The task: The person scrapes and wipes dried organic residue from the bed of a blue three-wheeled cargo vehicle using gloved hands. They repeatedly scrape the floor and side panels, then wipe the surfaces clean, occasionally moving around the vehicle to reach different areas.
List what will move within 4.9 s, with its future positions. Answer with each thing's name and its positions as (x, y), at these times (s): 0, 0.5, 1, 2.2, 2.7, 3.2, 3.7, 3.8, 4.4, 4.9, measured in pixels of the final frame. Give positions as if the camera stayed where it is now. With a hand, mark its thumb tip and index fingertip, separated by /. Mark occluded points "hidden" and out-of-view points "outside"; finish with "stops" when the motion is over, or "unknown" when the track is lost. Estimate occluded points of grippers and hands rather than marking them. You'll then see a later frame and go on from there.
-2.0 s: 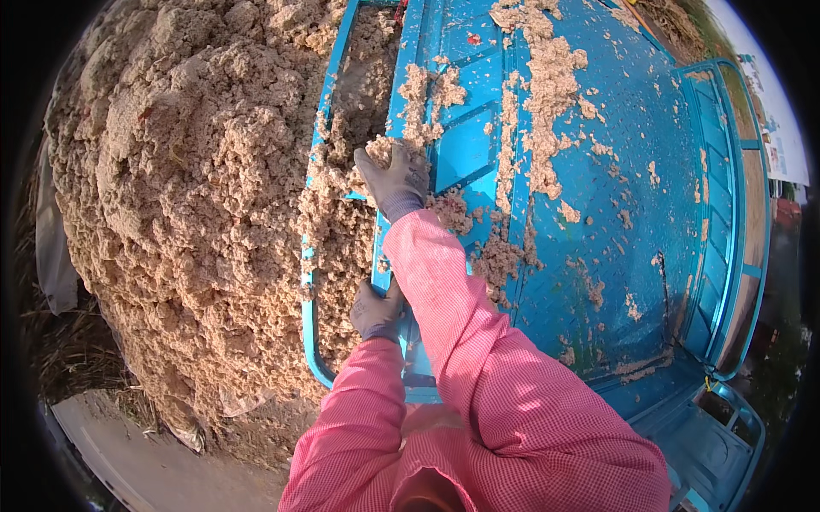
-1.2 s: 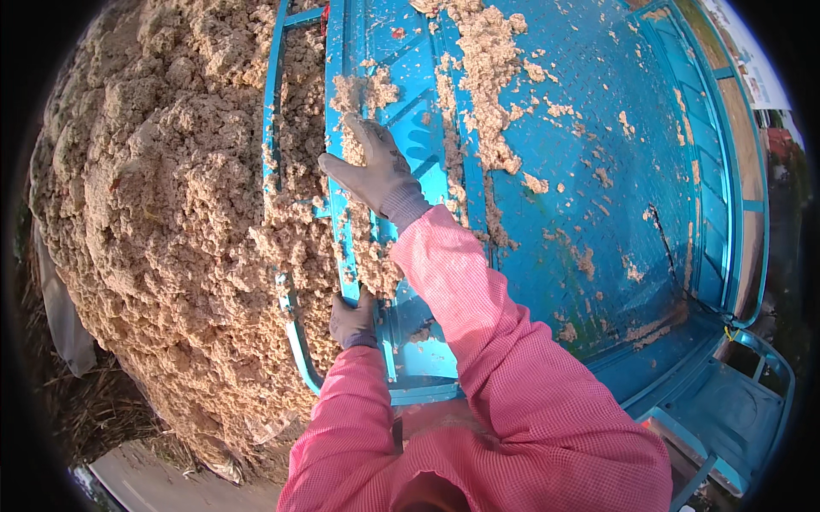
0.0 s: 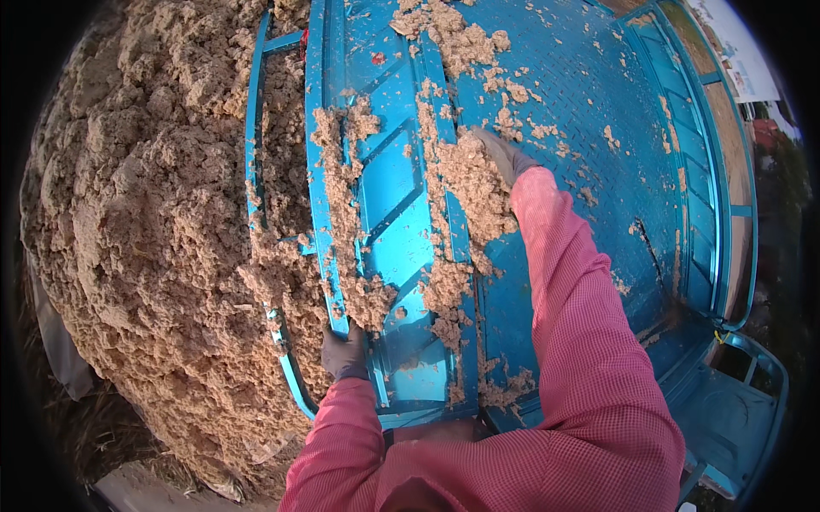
blue hinged side panel: (382, 198) (383, 199) (381, 199) (371, 198) (365, 203) (364, 207) (347, 226) (349, 224) (364, 241) (386, 259)
clumpy beige organic residue: (477, 186) (485, 206) (451, 235) (418, 206) (417, 223) (398, 276) (445, 286) stops
left hand: (354, 322)/(338, 329) (354, 318)/(334, 328) (354, 317)/(337, 328) (349, 315)/(334, 327) (346, 314)/(324, 319) (343, 314)/(318, 321) (325, 314)/(308, 319) (325, 313)/(307, 319) (333, 311)/(309, 318) (350, 310)/(331, 318)
right hand: (473, 132)/(476, 127) (482, 155)/(485, 144) (446, 192)/(440, 189) (409, 229)/(418, 191) (461, 255)/(477, 242) (392, 294)/(407, 270) (562, 253)/(577, 260) (502, 228)/(502, 232) (536, 320)/(544, 332) (530, 344)/(533, 354)

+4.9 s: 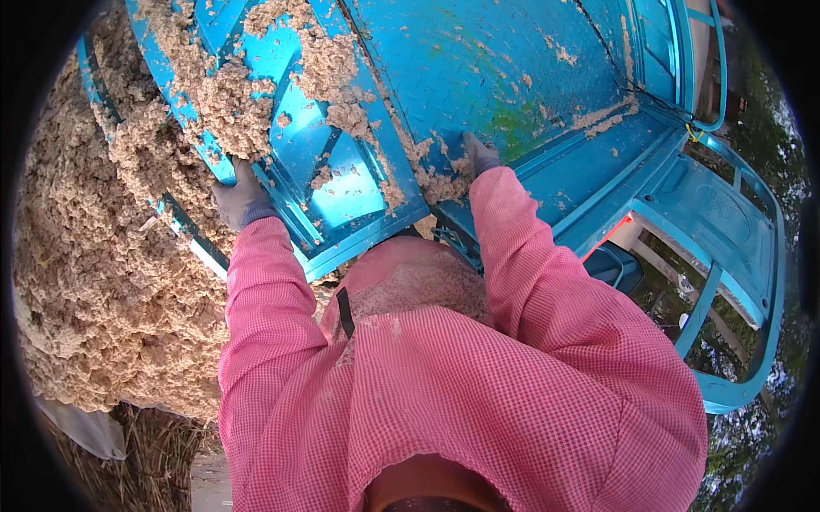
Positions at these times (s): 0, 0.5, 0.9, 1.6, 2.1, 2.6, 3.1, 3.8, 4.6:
blue hinged side panel: (263, 83) (267, 96) (260, 89) (252, 59) (242, 50) (244, 38) (249, 43) (246, 38) (238, 21)
clumpy beige organic residue: (327, 70) (327, 70) (327, 70) (327, 73) (326, 64) outside (216, 35) (228, 46) (224, 80)
left hand: (241, 155)/(231, 178) (244, 152)/(233, 179) (241, 153)/(229, 180) (241, 164)/(218, 193) (244, 160)/(224, 182) (252, 157)/(241, 181) (256, 161)/(246, 184) (258, 151)/(252, 176) (260, 153)/(255, 177)
right hand: (467, 120)/(476, 135) (461, 135)/(457, 145) (428, 112)/(409, 115) (347, 13)/(350, 27) (316, 80)/(359, 39) (236, 31)/(272, 1) unknown

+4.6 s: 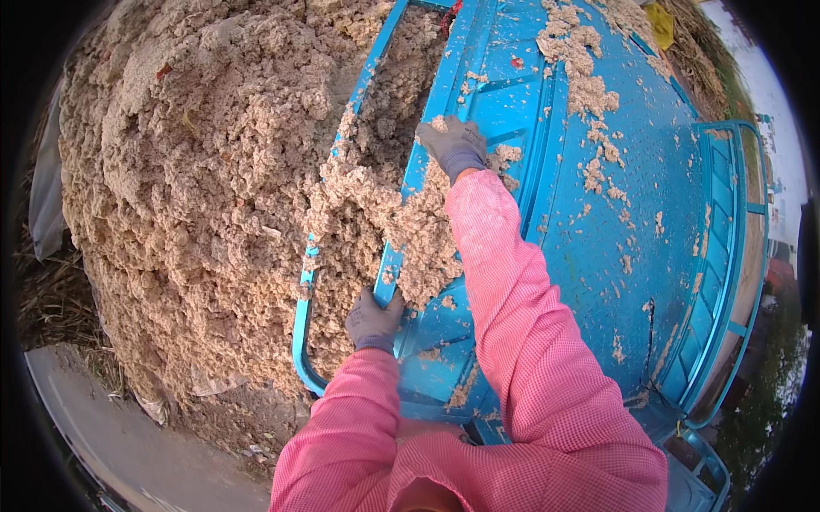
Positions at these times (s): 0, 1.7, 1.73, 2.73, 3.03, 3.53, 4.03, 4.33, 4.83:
blue hinged side panel: (468, 186) (470, 217) (470, 216) (459, 231) (462, 231) (455, 250) (445, 281) (446, 275) (443, 265)
clumpy beige organic residue: (425, 218) (388, 243) (373, 243) (408, 295) (402, 306) (405, 315) (405, 315) (405, 315) (407, 323)
left hand: (400, 292)/(376, 299) (403, 289)/(376, 289) (403, 289)/(375, 289) (388, 336)/(362, 319) (393, 358)/(358, 342) stops
right hand: (426, 130)/(451, 120) (390, 219)/(410, 209) (383, 215)/(405, 201) (387, 268)/(422, 245) (390, 274)/(421, 259) (475, 265)/(508, 242) (448, 397)/(478, 358) (444, 394)/(465, 379) (386, 307)/(411, 279)

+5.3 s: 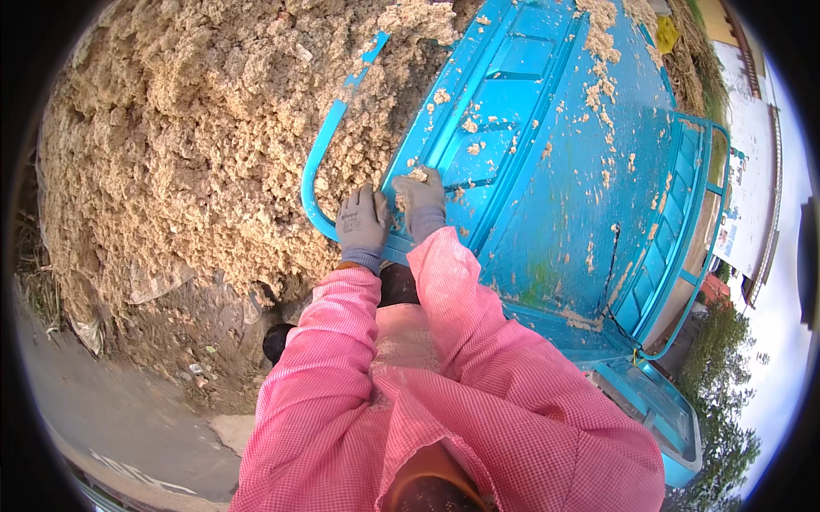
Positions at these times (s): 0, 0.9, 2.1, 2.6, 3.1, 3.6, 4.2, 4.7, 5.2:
blue hinged side panel: (487, 115) (489, 97) (495, 79) (494, 98) (494, 85) (483, 72) (463, 60) (482, 54) (466, 44)
left hand: (381, 198)/(368, 183) (372, 204)/(362, 200) (375, 214)/(367, 207) (371, 217)/(364, 211) (419, 135)/(390, 117) (429, 97)/(393, 87) (415, 93)/(372, 88) (456, 46)/(420, 12) (455, 16)/(415, 10)
right hand: (397, 173)/(410, 163) (404, 185)/(415, 189) (357, 8)/outside (300, 104)/(344, 74) (421, 83)/(446, 65) (440, 17)/(462, 7) (607, 122)/(589, 125) (604, 81)/(589, 83) (606, 77)/(611, 84)

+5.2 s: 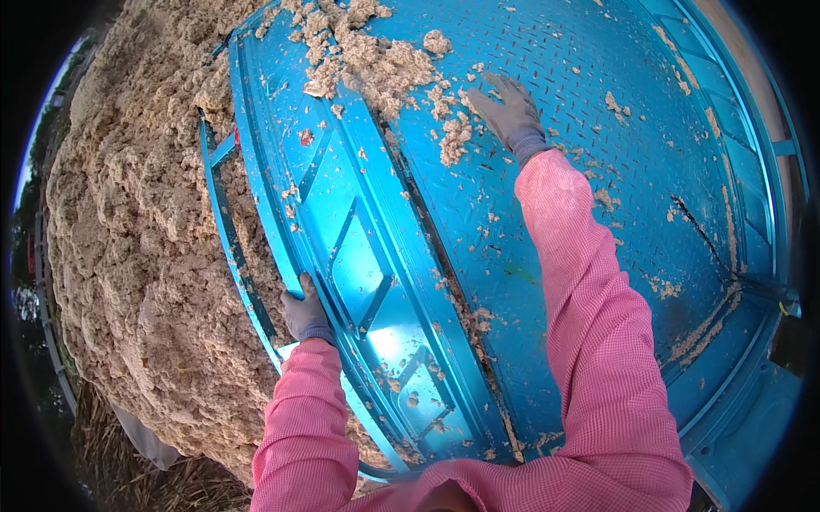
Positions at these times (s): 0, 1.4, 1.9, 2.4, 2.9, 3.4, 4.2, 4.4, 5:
blue hinged side panel: (346, 256) (346, 208) (342, 204) (341, 208) (342, 215) (325, 213) (372, 327) stops
left hand: (304, 274)/(290, 291) (324, 283)/(313, 302) (322, 282)/(313, 300) (321, 281)/(311, 300) (322, 281)/(312, 301) (318, 278)/(298, 290) (317, 399)/(284, 384) (286, 509)/(260, 501) outside
right hand: (454, 104)/(478, 78) (343, 85)/(371, 60) (317, 76)/(313, 58) (375, 124)/(400, 86) (255, 131)/(277, 95) (230, 272)/(229, 222) (419, 342)/(458, 305) (314, 461)/(323, 424) outside

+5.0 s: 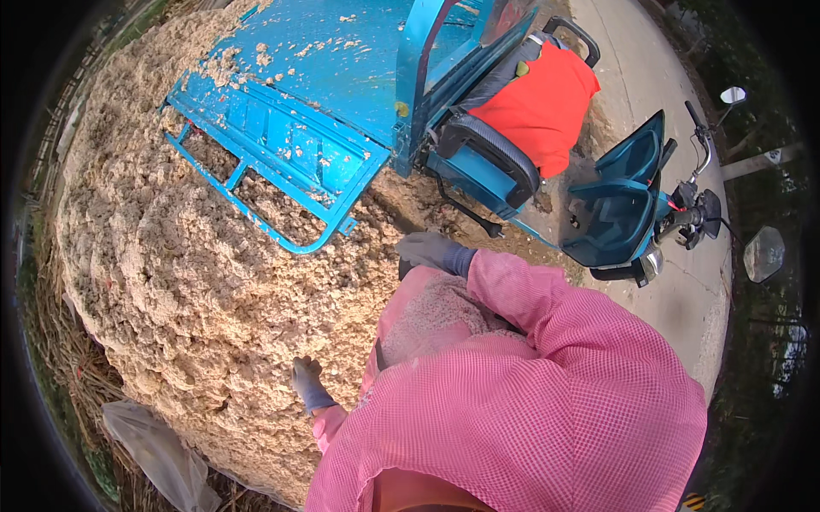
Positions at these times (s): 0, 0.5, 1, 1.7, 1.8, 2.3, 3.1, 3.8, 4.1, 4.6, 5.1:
red seat cloth: (541, 109) (541, 109) (541, 109) (531, 135) (533, 134) (542, 129) (643, 83) stops
left hand: (295, 354)/(302, 357) (336, 316)/(332, 308) (511, 184)/(492, 156) (520, 149)/(498, 143) (522, 149)/(500, 143) (522, 151)/(502, 149) (502, 160)/(493, 161) (639, 94)/(640, 81) (684, 129)/(686, 129) (682, 131)/(681, 129) (680, 128)/(679, 123)
right hand: (398, 253)/(395, 247) (547, 301)/(541, 308) (616, 324)/(605, 321) (513, 411)/(502, 414) (523, 401)/(511, 404) (555, 358)/(546, 363) (685, 225)/(667, 215) (665, 228)/(656, 234) (666, 238)/(665, 255) (590, 213)/(581, 233) (506, 186)/(492, 182)

